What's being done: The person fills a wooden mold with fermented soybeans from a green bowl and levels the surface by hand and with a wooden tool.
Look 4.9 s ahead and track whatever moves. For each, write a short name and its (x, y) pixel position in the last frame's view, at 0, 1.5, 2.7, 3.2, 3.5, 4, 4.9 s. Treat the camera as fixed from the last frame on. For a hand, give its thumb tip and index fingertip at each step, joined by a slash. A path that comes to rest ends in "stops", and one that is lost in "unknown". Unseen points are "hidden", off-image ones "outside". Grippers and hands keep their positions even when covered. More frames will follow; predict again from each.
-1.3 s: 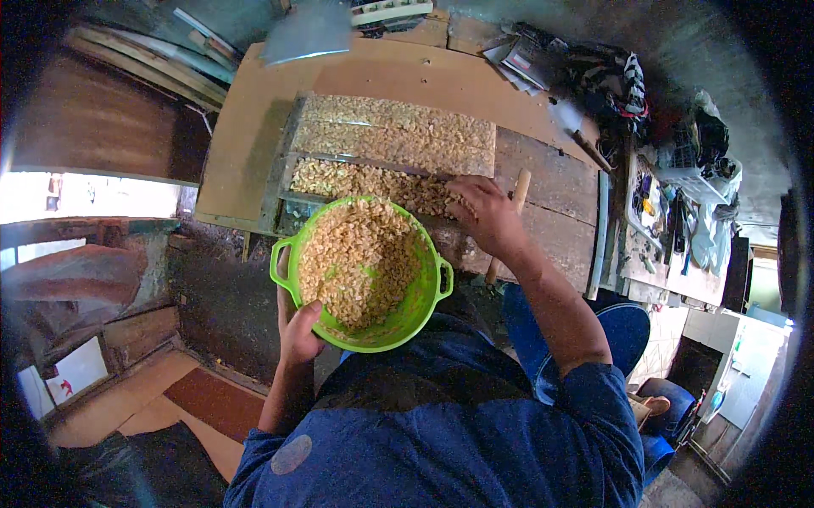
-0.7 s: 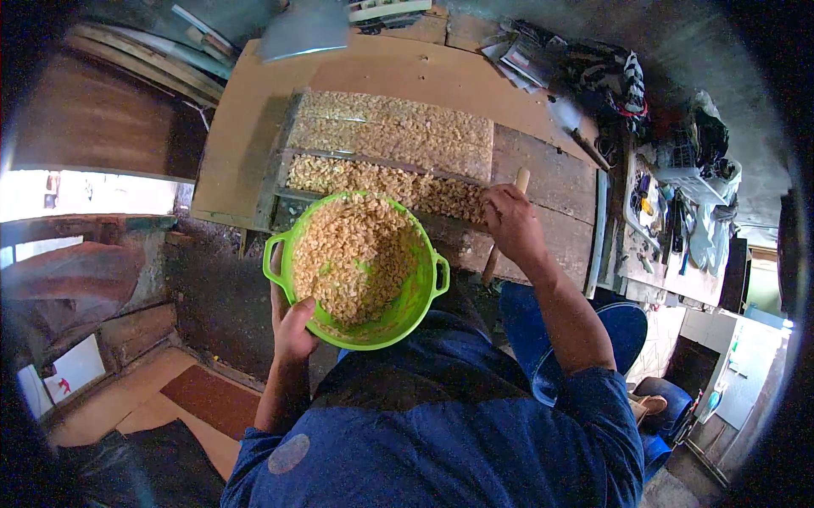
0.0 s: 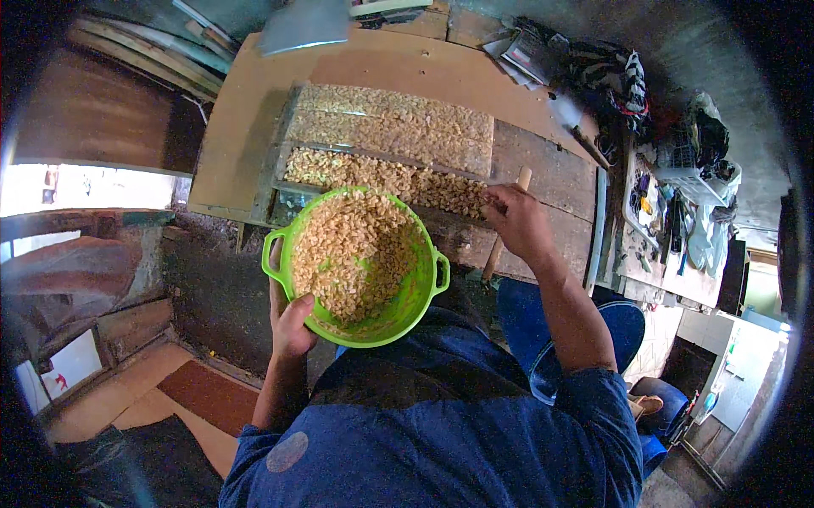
green plastic bowl of soybeans: (356, 267) (356, 270) (363, 272) (364, 269) (361, 269) (355, 274) (294, 283)
left hand: (308, 299)/(282, 244) (307, 300)/(277, 245) (307, 301)/(283, 249) (306, 299)/(286, 247) (303, 301)/(280, 246) (303, 303)/(273, 248) (261, 315)/(241, 267)
right hand: (491, 204)/(490, 192) (465, 191)/(452, 161) (377, 292)/(360, 275) (468, 203)/(466, 192) (491, 202)/(490, 193) (456, 182)/(452, 172) (337, 296)/(332, 289)

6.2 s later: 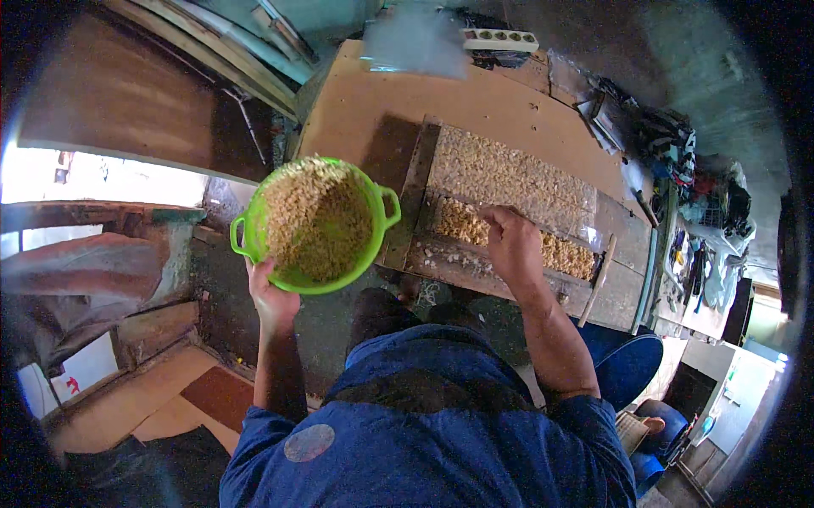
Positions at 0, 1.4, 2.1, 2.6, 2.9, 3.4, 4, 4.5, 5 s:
green plastic bowl of soybeans: (315, 225) (347, 164) stops
wooden leveling stick: (599, 279) (596, 277) (594, 277) (439, 235) (457, 242) (470, 239) (475, 255) (509, 261) (546, 272)
left hand: (269, 260)/(259, 223) (307, 237)/(290, 221) (443, 248)/(432, 202) (433, 253)/(425, 209) (431, 257)/(427, 214) (431, 258)/(428, 216) (431, 260)/(424, 217) (430, 269)/(414, 225) (430, 289)/(409, 247)
right hand: (490, 223)/(483, 211) (591, 302)/(592, 302) (579, 313)/(580, 299) (429, 284)/(432, 280) (434, 286)/(439, 279) (442, 281)/(444, 272) (464, 306)/(471, 302) (498, 309)/(506, 305) (527, 311)/(531, 306)

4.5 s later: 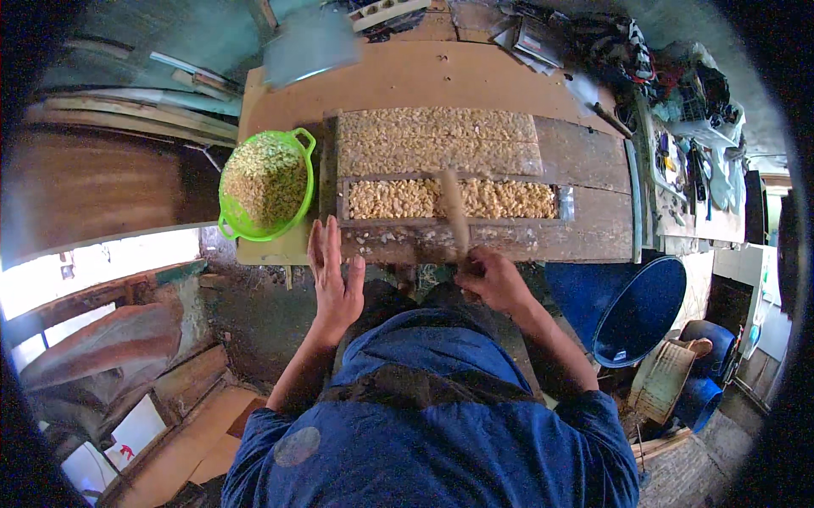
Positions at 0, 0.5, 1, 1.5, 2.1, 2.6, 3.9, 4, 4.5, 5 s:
wooden leveling stick: (458, 222) (502, 221) (520, 223) (532, 222) (547, 226) (560, 241) (583, 227) (582, 224) stops
left hand: (361, 256)/(333, 219) (370, 275)/(336, 241) (386, 294)/(353, 262) unknown
right hand: (462, 276)/(470, 269) (494, 269)/(498, 263) (502, 265)/(505, 261) (526, 270)/(530, 263) (544, 267)/(545, 263) (559, 285)/(561, 284) (574, 261)/(575, 259) (576, 255)/(577, 255) (545, 211)/(539, 199) (527, 206)/(526, 193)

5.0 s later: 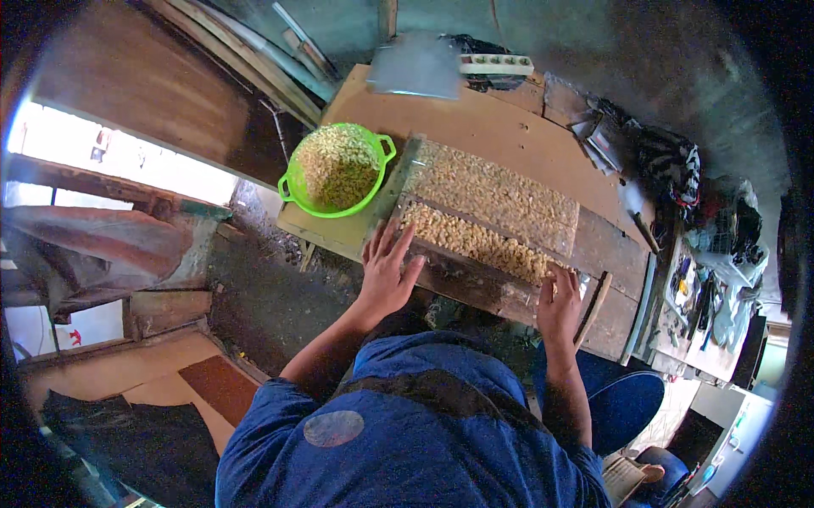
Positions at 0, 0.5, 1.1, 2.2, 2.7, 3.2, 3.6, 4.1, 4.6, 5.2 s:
left hand: (420, 259)/(413, 224) (436, 276)/(429, 236) (410, 259)/(405, 219) (416, 257)/(415, 219) (405, 238)/(412, 218) (408, 216)/(412, 207) (413, 225)/(417, 204) (435, 274)/(436, 235) (425, 272)/(416, 234) (423, 265)/(422, 217)
right hand: (547, 278)/(550, 267) (451, 245)/(455, 217) (427, 255)/(432, 224) (532, 298)/(562, 279) (554, 299)/(562, 281) (569, 280)/(586, 263) (504, 290)/(519, 265) (481, 272)/(502, 241) (421, 237)/(428, 205) (442, 231)/(438, 214)

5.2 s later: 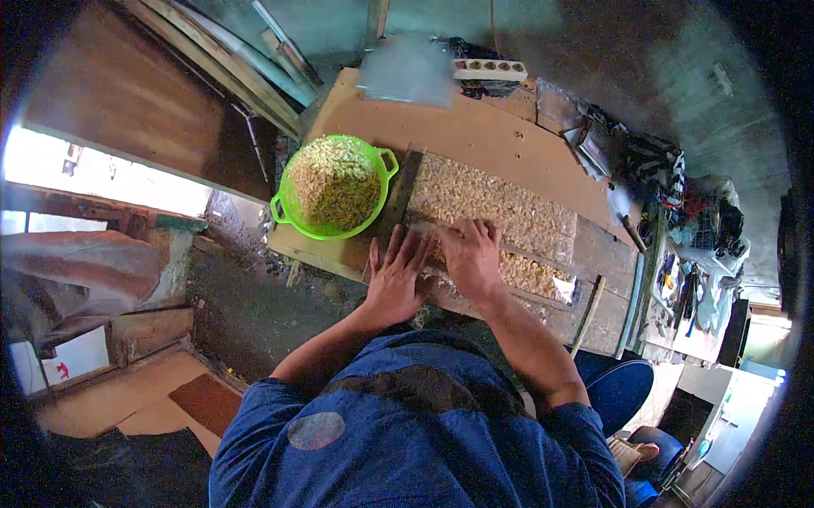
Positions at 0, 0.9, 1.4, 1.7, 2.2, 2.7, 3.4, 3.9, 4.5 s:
left hand: (429, 281)/(427, 234) (475, 266)/(485, 231) (489, 270)/(501, 254) (487, 271)/(503, 256) (492, 274)/(507, 243) (509, 272)/(518, 245) (506, 274)/(517, 260) (506, 273)/(516, 258) (491, 278)/(506, 264)
right hand: (447, 247)/(442, 229) (555, 302)/(569, 279) (556, 296)/(572, 274) (546, 279)/(557, 256) (568, 286)/(593, 270) (552, 298)/(562, 275) (567, 277)/(586, 255) (568, 289)/(571, 282) (545, 284)/(552, 261)

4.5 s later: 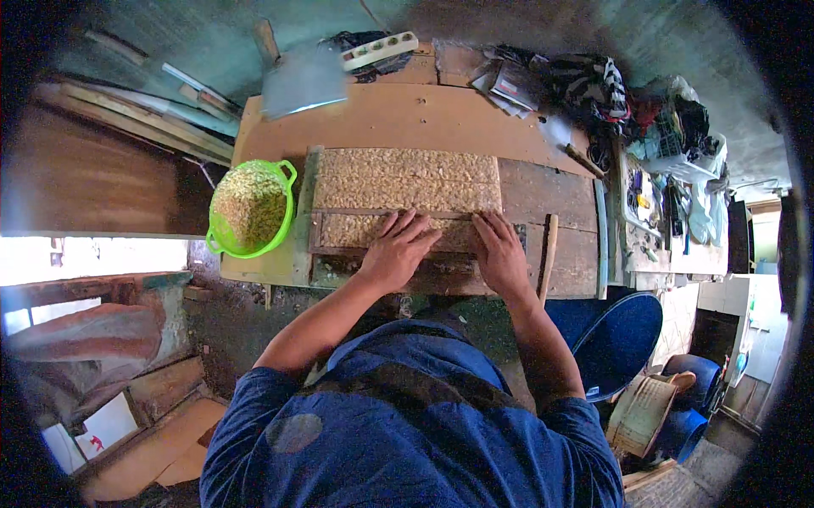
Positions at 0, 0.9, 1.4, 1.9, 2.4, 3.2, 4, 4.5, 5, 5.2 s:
small white pricking tool: hidden hidden hidden hidden hidden hidden (563, 161) (554, 193) (482, 245) (445, 244)
left hand: (421, 250)/(434, 232) (390, 254)/(393, 231) (433, 281)/(446, 250) (428, 279)/(438, 246) (423, 277)/(433, 247) (420, 275)/(429, 246) (422, 276)/(428, 248) (423, 276)/(431, 248) (414, 279)/(421, 251) (408, 280)/(417, 252)
right hand: (483, 241)/(483, 215) (503, 256)/(495, 237) (488, 282)/(487, 266) (468, 301)/(474, 284) (471, 306)/(481, 289) (552, 178)/(559, 173) (561, 173)/(560, 167) (555, 197)/(557, 195) (487, 251)/(491, 245) (450, 248)/(452, 242)

